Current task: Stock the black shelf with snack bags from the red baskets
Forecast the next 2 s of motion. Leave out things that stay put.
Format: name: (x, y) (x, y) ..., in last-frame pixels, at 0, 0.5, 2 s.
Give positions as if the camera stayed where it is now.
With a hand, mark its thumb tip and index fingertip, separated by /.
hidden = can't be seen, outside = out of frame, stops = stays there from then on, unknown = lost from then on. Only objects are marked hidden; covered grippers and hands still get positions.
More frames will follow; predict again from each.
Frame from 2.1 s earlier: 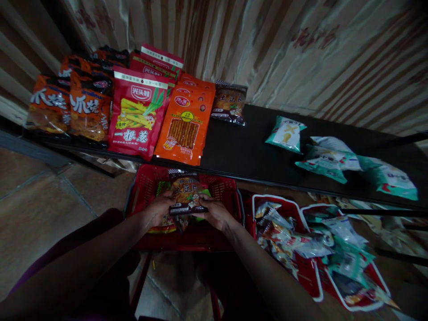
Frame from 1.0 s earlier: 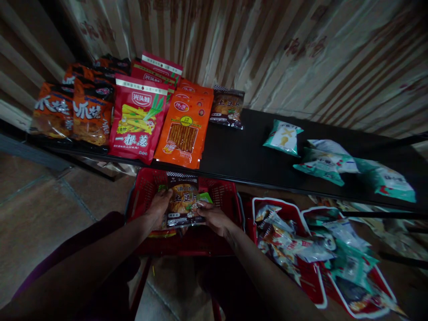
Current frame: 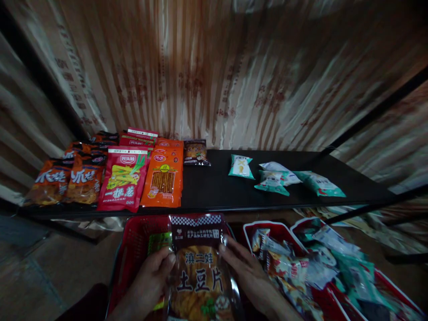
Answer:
brown potato slice snack bag: (199, 270) (212, 160) (195, 153)
left hand: (177, 251)/(175, 266) (200, 163)/(195, 154) (201, 178)/(198, 166)
right hand: (222, 246)/(216, 237) (226, 169)/(225, 169) unknown

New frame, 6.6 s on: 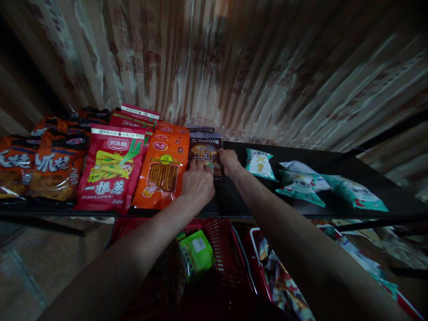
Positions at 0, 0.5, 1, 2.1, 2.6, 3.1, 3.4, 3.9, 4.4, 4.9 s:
brown potato slice snack bag: (173, 274) (173, 274) (173, 274) (173, 274) (172, 272) (172, 282) (185, 290) (178, 311) (177, 310) (176, 307)
left hand: (209, 178)/(207, 171) (207, 180)/(206, 170) (209, 185)/(208, 167) (171, 305)/(182, 300) (169, 268)/(165, 263) (160, 298)/(162, 288) outside/(178, 309) (165, 296)/(166, 289) (158, 282)/(158, 281) (152, 265)/(151, 265)
right hand: (219, 150)/(215, 153) (218, 152)/(220, 156) (202, 151)/(202, 143) (184, 264)/(172, 256) outside (198, 258)/(194, 258) (201, 264)/(199, 270) (204, 291)/(199, 295) (201, 277)/(201, 294) (198, 262)/(194, 256)

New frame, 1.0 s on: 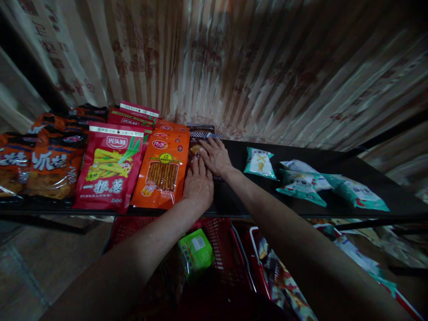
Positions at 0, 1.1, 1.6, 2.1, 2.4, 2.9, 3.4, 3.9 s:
brown potato slice snack bag: (172, 272) (172, 272) (172, 270) (171, 280) (184, 288) (177, 309) (176, 309) (175, 305)
left hand: (209, 184)/(208, 165) (170, 303)/(181, 298) (168, 266)/(164, 261) (159, 296)/(162, 287) outside/(177, 308) (164, 295)/(166, 288) (157, 281)/(157, 280) (151, 264)/(150, 264)
right hand: (201, 149)/(201, 141) (183, 263)/(171, 255) outside (197, 256)/(194, 257) (201, 263)/(199, 268) (203, 290)/(199, 294) (200, 276)/(200, 292) (197, 261)/(193, 255)

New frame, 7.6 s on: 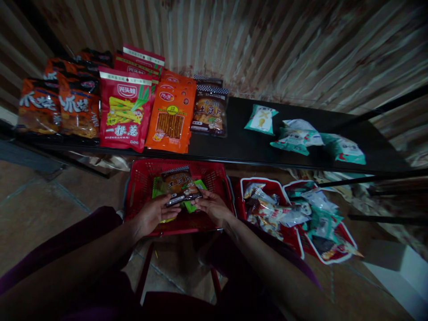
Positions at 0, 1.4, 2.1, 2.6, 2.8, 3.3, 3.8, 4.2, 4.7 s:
brown potato slice snack bag: (179, 186) (182, 205) (179, 200) (168, 200) (168, 201) (172, 206) (175, 206) (178, 210) (185, 208)
left hand: (171, 198)/(174, 199) (167, 193)/(165, 193) (169, 199)/(160, 186) unknown
right hand: (195, 200)/(195, 192) (192, 200)/(189, 198) (192, 195)/(186, 197) (184, 212)/(174, 201) (183, 215)/(174, 205) (187, 215)/(176, 204) (190, 214)/(177, 204) (203, 186)/(203, 181) (207, 181)/(205, 184)

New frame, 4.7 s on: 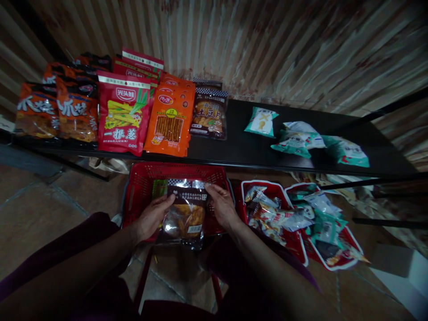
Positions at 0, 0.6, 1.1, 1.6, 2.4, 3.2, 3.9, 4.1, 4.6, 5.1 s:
brown potato slice snack bag: (184, 213) (184, 213) (189, 213) (189, 205) (177, 196) (174, 191) (175, 194) (176, 194) (178, 197) (181, 198)
left hand: (177, 197)/(181, 198) (171, 193)/(177, 194) (173, 194)/(176, 198) (175, 201)/(174, 198) (173, 200)/(175, 191) (169, 197)/(170, 191) (173, 200)/(171, 191) (174, 201)/(173, 193) (177, 204)/(175, 195) (180, 204)/(179, 195)
right hand: (206, 185)/(204, 188) (202, 188)/(200, 190) (204, 185)/(202, 187) (202, 190)/(200, 189) (197, 199)/(197, 197) (189, 206)/(192, 201) (192, 211)/(191, 188) (191, 212)/(190, 187) stops

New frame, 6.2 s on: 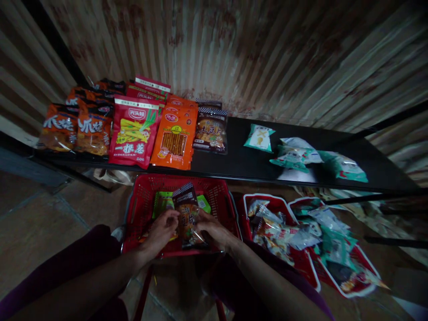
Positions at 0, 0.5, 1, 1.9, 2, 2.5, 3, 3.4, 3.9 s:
brown potato slice snack bag: (189, 215) (193, 215) (225, 200) (219, 131) (219, 132) (217, 141) stops
right hand: (197, 231)/(186, 210) (216, 234)/(199, 214) (250, 210)/(228, 188) (227, 142)/(225, 138) (226, 144)/(225, 141) (226, 148)/(228, 145) (227, 147)/(226, 146) (226, 148)/(224, 148) (224, 149)/(223, 148)

